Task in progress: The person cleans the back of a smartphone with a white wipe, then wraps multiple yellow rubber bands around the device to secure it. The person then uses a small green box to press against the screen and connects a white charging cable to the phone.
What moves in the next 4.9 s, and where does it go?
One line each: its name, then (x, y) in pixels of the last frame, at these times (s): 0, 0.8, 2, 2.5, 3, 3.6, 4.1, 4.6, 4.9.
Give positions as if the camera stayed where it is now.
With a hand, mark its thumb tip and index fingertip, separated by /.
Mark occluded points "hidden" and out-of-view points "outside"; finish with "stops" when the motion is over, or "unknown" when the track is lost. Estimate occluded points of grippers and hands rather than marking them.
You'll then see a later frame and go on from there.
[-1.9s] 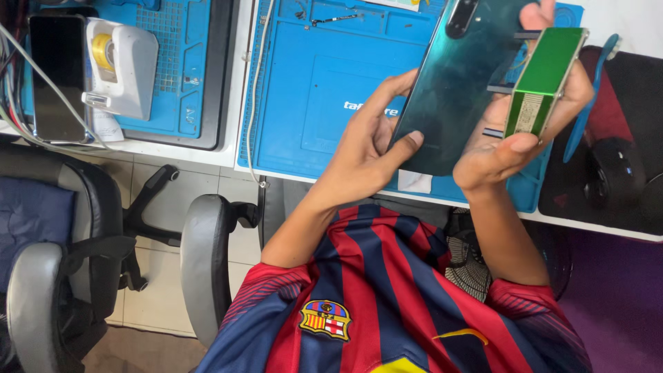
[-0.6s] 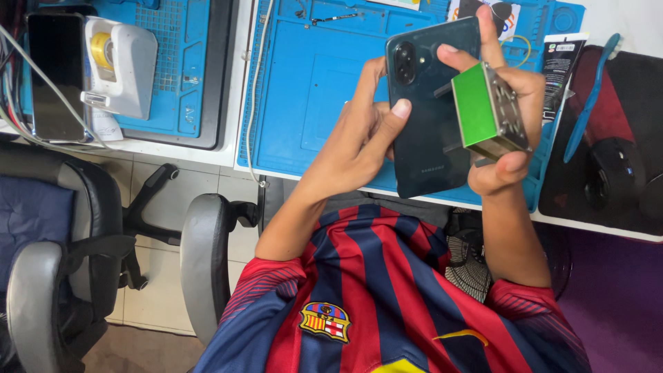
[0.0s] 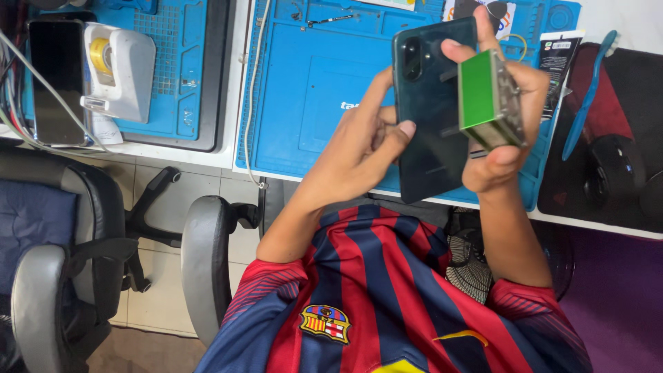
teal Samsung smartphone: (435, 112) (425, 112) (401, 96) (392, 80) (386, 85) (394, 92) (346, 84) (333, 100) (337, 110)
small green box with fan: (489, 102) (517, 51) (447, 84) (477, 78) (431, 109) (466, 84) (440, 66) (384, 66) (369, 52)
left hand: (406, 127)/(404, 67) (400, 94)/(413, 66) (406, 93)/(398, 53) (362, 62)/(391, 36) (359, 64)/(412, 73) (385, 90)/(406, 44) (308, 61)/(364, 42) (301, 84)/(353, 62) (301, 99)/(357, 75)
right hand: (508, 155)/(487, 72) (511, 117)/(529, 18) (448, 132)/(470, 55) (470, 116)/(504, 21) (426, 146)/(457, 60) (447, 133)/(491, 43) (436, 89)/(451, 28) (385, 106)/(389, 44) (378, 90)/(362, 34)

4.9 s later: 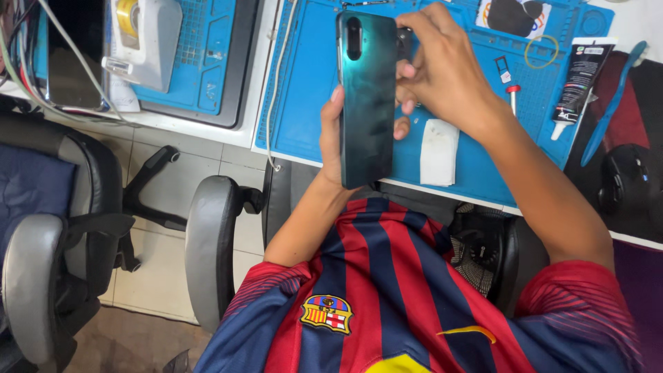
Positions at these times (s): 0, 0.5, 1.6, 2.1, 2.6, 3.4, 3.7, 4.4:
teal Samsung smartphone: (367, 99) (369, 92) (380, 89) (383, 66) (384, 54) (421, 66) (439, 68) (429, 115)
small green box with fan: (404, 44) hidden hidden hidden hidden (368, 64) stops
folded white wipe: (439, 153) (442, 156) hidden hidden hidden (435, 100) (443, 101) (466, 55)
left hand: (333, 84)/(391, 65) (329, 78)/(395, 46) (344, 72)/(415, 32) (364, 51)/outside (360, 45)/outside (367, 55)/(439, 47) (376, 54)/(459, 55) (335, 67)/(450, 60)
right hand: (404, 84)/(395, 26) (435, 151)/(454, 110) unknown

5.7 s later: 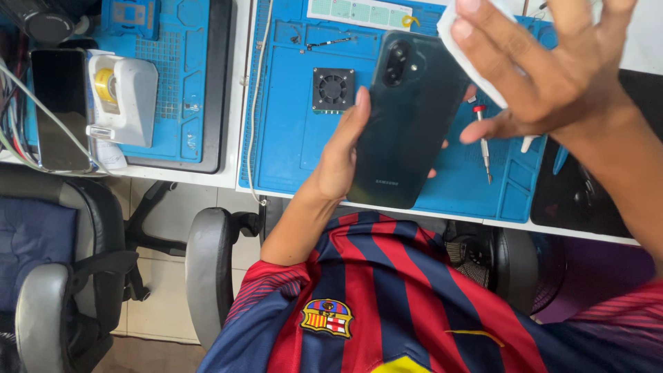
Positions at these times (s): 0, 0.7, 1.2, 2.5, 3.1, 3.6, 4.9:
teal Samsung smartphone: (406, 119) (398, 128) (422, 139) (390, 94) (394, 101) (398, 119) (411, 126)
folded white wipe: (472, 50) (466, 82) (487, 76) (386, 141) (402, 145) (437, 109) (462, 78)
left hand: (359, 80)/(435, 97) (345, 111)/(419, 124) (376, 118)/(436, 139) (288, 117)/(390, 67) (328, 85)/(406, 80) (355, 78)/(422, 86) (375, 86)/(439, 104)
right hand: (452, 133)/(461, 28) (448, 185)/(444, 82) (434, 175)/(443, 59) (376, 235)/(372, 142) (416, 226)/(385, 142) (435, 187)/(422, 109) (444, 165)/(438, 73)

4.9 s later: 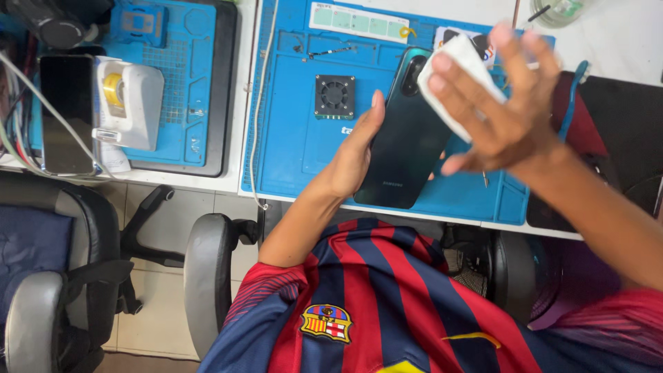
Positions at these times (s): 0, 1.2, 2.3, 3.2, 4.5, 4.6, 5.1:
teal Samsung smartphone: (409, 130) (410, 114) (388, 106) (397, 142) (355, 96) (360, 98) (400, 103)
folded white wipe: (458, 83) (394, 112) (409, 117) (437, 77) (435, 205) (458, 152) (445, 138)
left hand: (374, 90)/(436, 108) (329, 129)/(410, 97) (335, 92)/(404, 84) (365, 103)/(422, 105) (310, 62)/(393, 62) (320, 64)/(390, 73) (348, 83)/(385, 45)
right hand: (442, 167)/(435, 78) (372, 212)/(375, 97) (379, 214)/(379, 97) (414, 178)/(419, 66) (425, 191)/(418, 176) (454, 154)/(440, 135) (444, 149)/(438, 128)

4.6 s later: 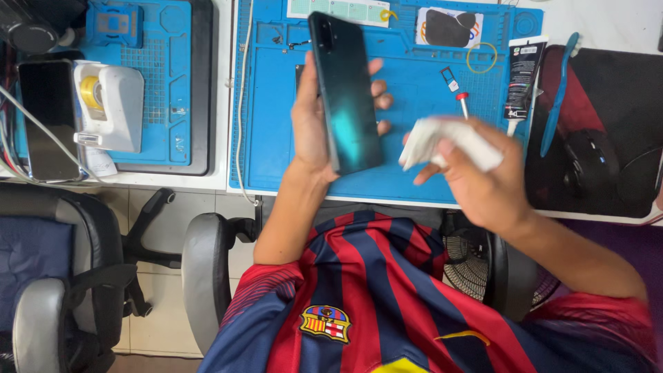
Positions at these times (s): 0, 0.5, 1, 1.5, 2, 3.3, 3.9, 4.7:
teal Samsung smartphone: (347, 93) (387, 96) (391, 102) (370, 87) (372, 93) (379, 100) (400, 111) (360, 98)
folded white wipe: (448, 143) (421, 128) (364, 113) (346, 166) (376, 159) (396, 178) stops
yellow rubber band: (482, 57) (482, 57) (482, 57) (482, 57) (482, 57) (441, 89) (460, 75) (381, 97)
left hand: (303, 61)/(375, 66) (331, 79)/(368, 37) (299, 95)/(369, 52) (268, 102)/(350, 42) (323, 91)/(356, 55) (370, 103)/(375, 81) (398, 136)/(380, 87) (367, 124)/(333, 80)
right hand: (443, 145)/(428, 126) (433, 141)/(424, 119) (385, 204)/(359, 106) (375, 232)/(340, 156) (386, 185)/(372, 151) (460, 70)/(470, 59) (432, 102)/outside (379, 161)/(413, 109)

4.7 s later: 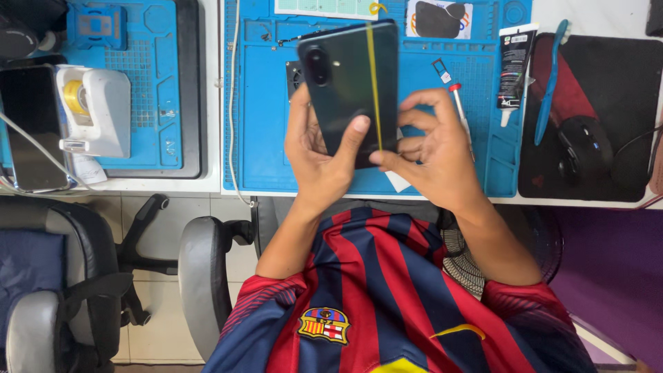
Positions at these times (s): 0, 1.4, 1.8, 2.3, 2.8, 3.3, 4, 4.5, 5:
teal Samsung smartphone: (352, 93) (327, 108) (353, 118) (372, 119) (385, 119) (311, 119) (124, 170) (182, 168) (214, 139)
yellow rubber band: (374, 91) (326, 94) (351, 117) (361, 95) (367, 104) (264, 121) (39, 232) (99, 208) (129, 144)
yellow rubber band: (378, 8) (402, 8) (394, 53) (417, 47) (418, 62) (322, 112) (128, 160) (170, 160) (199, 121)
left hand: (361, 119)/(324, 75) (303, 88)/(352, 59) (338, 110)/(382, 63) (383, 126)/(383, 88) (393, 122)/(362, 74) (317, 114)/(276, 79) (135, 155)/(76, 152) outside outside
right hand: (375, 157)/(407, 102) (414, 23)/(421, 12) (393, 54)/(402, 24) (432, 47)/outside (399, 86)/outside (329, 162)/(345, 86) (231, 170)/(226, 129) (216, 194)/(207, 178) (236, 169)/(230, 148)

